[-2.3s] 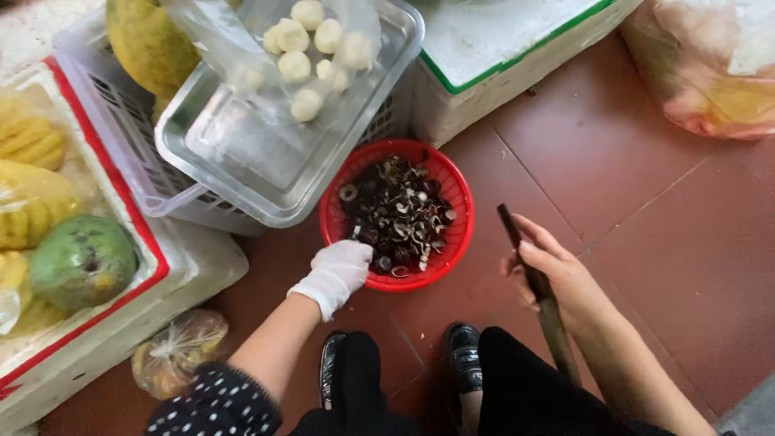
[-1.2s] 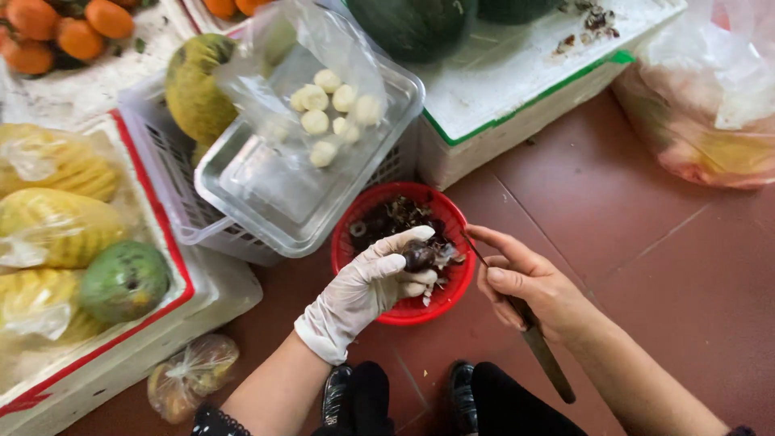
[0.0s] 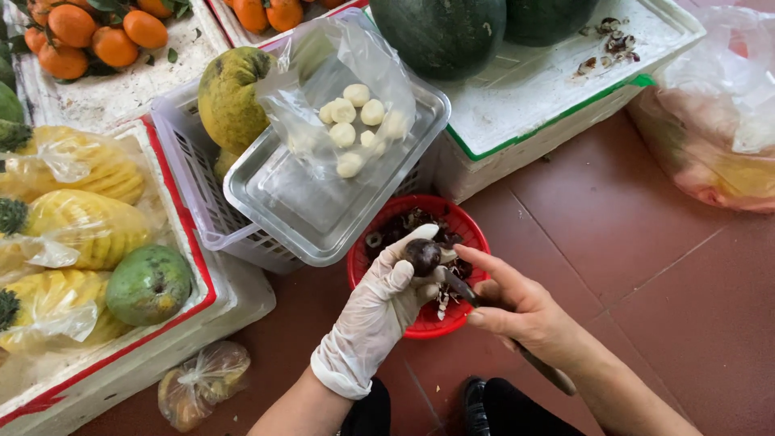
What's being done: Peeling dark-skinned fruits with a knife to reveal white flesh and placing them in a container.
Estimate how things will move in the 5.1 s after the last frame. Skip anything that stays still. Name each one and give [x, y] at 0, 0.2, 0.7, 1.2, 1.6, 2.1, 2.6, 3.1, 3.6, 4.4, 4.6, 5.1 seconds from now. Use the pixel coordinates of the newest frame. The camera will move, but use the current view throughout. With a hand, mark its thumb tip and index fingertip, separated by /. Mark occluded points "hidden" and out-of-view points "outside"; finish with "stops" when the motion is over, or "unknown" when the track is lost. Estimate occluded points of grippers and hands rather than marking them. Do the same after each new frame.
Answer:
dark-bladed knife: [499, 322] [494, 310] [492, 309] [493, 301] [517, 321] [487, 301] [485, 295] [489, 293] [490, 285] [494, 271] [500, 260] [503, 277]
water chestnut: [421, 256] [426, 258] [428, 259] [429, 264] [436, 261] [426, 251] [428, 256] [433, 262] [435, 258] [438, 235] [446, 231] [451, 243]
left hand: [409, 268]/[427, 229] [415, 273]/[431, 236] [422, 277]/[428, 238] [431, 284]/[426, 240] [430, 279]/[434, 236] [420, 267]/[422, 225] [422, 272]/[423, 232] [422, 274]/[437, 241] [430, 275]/[430, 230] [429, 231]/[444, 214] [436, 226]/[453, 215] [450, 240]/[452, 215]
right hand: [471, 315]/[457, 248] [459, 314]/[451, 251] [455, 320]/[447, 255] [454, 312]/[445, 261] [487, 283]/[473, 258] [454, 308]/[449, 241] [452, 302]/[443, 252] [461, 303]/[450, 245] [464, 296]/[456, 255] [459, 283]/[454, 216] [473, 268]/[469, 228] [468, 283]/[467, 240]

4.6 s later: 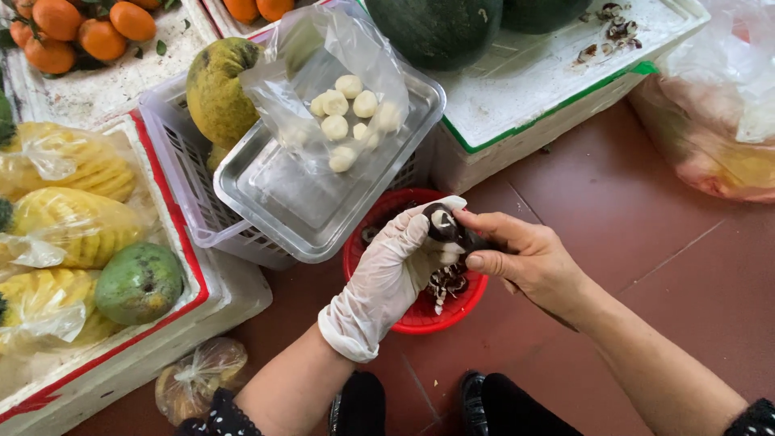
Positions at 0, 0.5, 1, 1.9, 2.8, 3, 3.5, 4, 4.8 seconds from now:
dark-bladed knife: [494, 251] [498, 268] [502, 268] [506, 266] [499, 274] [499, 273] [499, 280] [499, 267] [499, 271]
water chestnut: [440, 222] [445, 234] [447, 241] [451, 243] [440, 246] [440, 248] [441, 253] [443, 245] [440, 254]
left hand: [429, 217]/[447, 206] [443, 231]/[446, 205] [436, 234]/[452, 221] [444, 252]/[453, 224] [434, 231]/[444, 222] [434, 233]/[449, 225] [439, 235]/[453, 234] [444, 249]/[453, 224] [441, 252]/[459, 225]
right hand: [467, 259]/[463, 219] [462, 274]/[461, 231] [466, 282]/[463, 237] [471, 278]/[468, 233] [467, 288]/[465, 233] [468, 289]/[463, 234] [462, 289]/[452, 234] [461, 277]/[460, 235] [471, 285]/[464, 246]

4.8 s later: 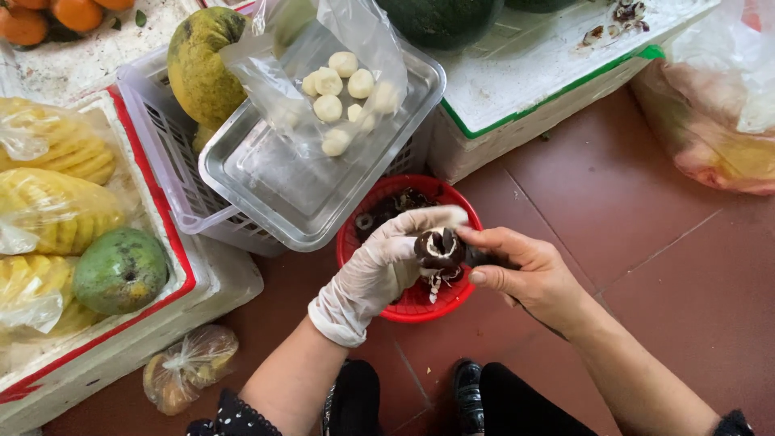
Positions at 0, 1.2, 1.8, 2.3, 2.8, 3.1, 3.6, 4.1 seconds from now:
dark-bladed knife: [499, 262] [496, 263] [497, 264] [500, 266] [510, 295] [520, 295] [489, 260] [488, 269]
water chestnut: [438, 243] [433, 236] [432, 234] [436, 237] [436, 241] [430, 244] [413, 224] [427, 232]
left hand: [440, 242]/[459, 213] [436, 234]/[447, 207] [436, 233]/[443, 211] [439, 241]/[451, 219] [443, 258]/[453, 221] [441, 268]/[452, 222] [413, 233]/[427, 199] [423, 238]/[434, 206]
right hand: [469, 275]/[463, 235] [460, 280]/[457, 236] [463, 275]/[458, 235] [467, 274]/[462, 235] [476, 271]/[464, 234] [489, 266]/[468, 234] [478, 275]/[454, 230] [462, 287]/[454, 225]

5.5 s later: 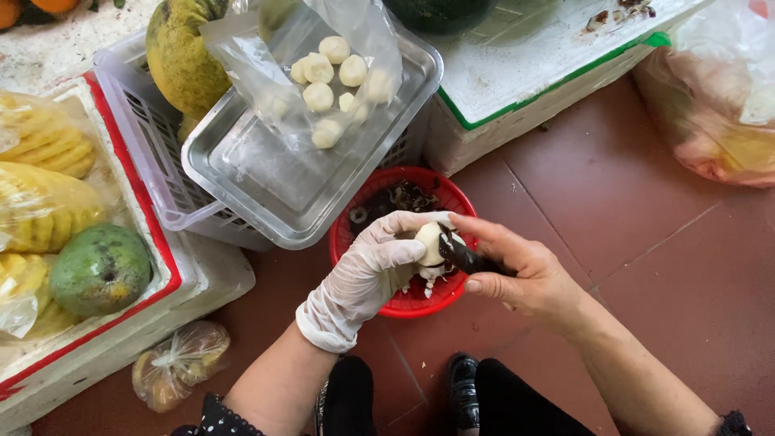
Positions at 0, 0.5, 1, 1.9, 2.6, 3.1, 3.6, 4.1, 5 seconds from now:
dark-bladed knife: [492, 269] [501, 291] [491, 265] [493, 265] [494, 275] [501, 293] [493, 269] [494, 265] [494, 272]
left hand: [425, 249]/[437, 221] [420, 259]/[443, 231] [447, 258]/[445, 215] [445, 250]/[443, 213] [442, 266]/[444, 221] [439, 271]/[450, 226] [440, 255]/[441, 218] [445, 265]/[450, 227] [446, 262]/[450, 229]
right hand: [466, 278]/[457, 229] [468, 287]/[455, 244] [461, 277]/[456, 227] [460, 281]/[455, 227] [470, 294]/[460, 240] [469, 287]/[456, 237] [463, 288]/[460, 222] stops

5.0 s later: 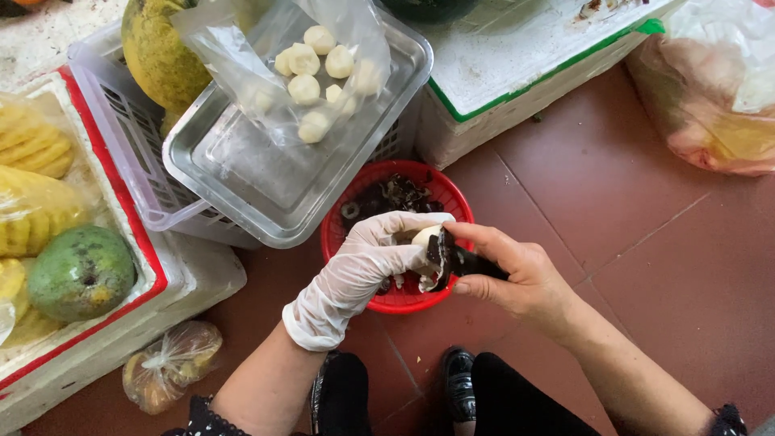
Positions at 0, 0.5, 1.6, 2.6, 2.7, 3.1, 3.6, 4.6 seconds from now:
dark-bladed knife: [487, 268] [487, 261] [482, 265] [498, 286] [499, 287] [514, 283] [479, 261] [477, 262]
water chestnut: [429, 243] [426, 242] [423, 228] [429, 236] [428, 233] [421, 225] stops
left hand: [438, 258]/[441, 225] [446, 264]/[443, 224] [441, 253]/[435, 210] [446, 256]/[443, 209] [451, 252]/[445, 203] [435, 253]/[431, 201] [436, 245]/[425, 203] [434, 238]/[418, 195]
right hand: [453, 283]/[448, 222] [454, 275]/[448, 232] [448, 280]/[445, 216] [464, 271]/[452, 225] [468, 267]/[455, 224] [482, 252]/[465, 211] [447, 276]/[437, 211] [445, 279]/[435, 221]

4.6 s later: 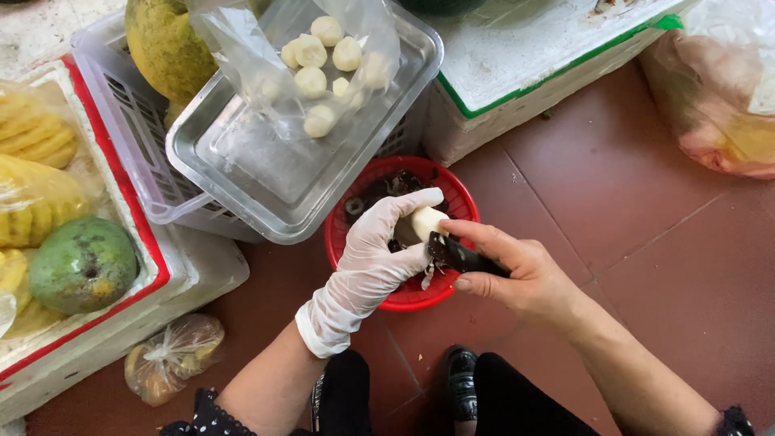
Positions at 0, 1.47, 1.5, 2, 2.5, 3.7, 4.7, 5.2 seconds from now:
dark-bladed knife: [484, 265] [531, 275] [530, 275] [494, 269] [491, 264] [485, 263] [496, 290] [484, 263]
left hand: [441, 239]/[425, 195] [438, 244]/[435, 183] [436, 245]/[432, 183] [448, 247]/[432, 192] [452, 262]/[440, 206] [462, 244]/[443, 207] [464, 256]/[447, 201] [452, 250]/[440, 204]
right hand: [452, 282]/[442, 222] [498, 237]/[477, 198] [500, 234]/[478, 197] [467, 280]/[462, 212] [458, 272]/[450, 219] [457, 277]/[455, 218] [460, 267]/[454, 216] [451, 278]/[449, 215]

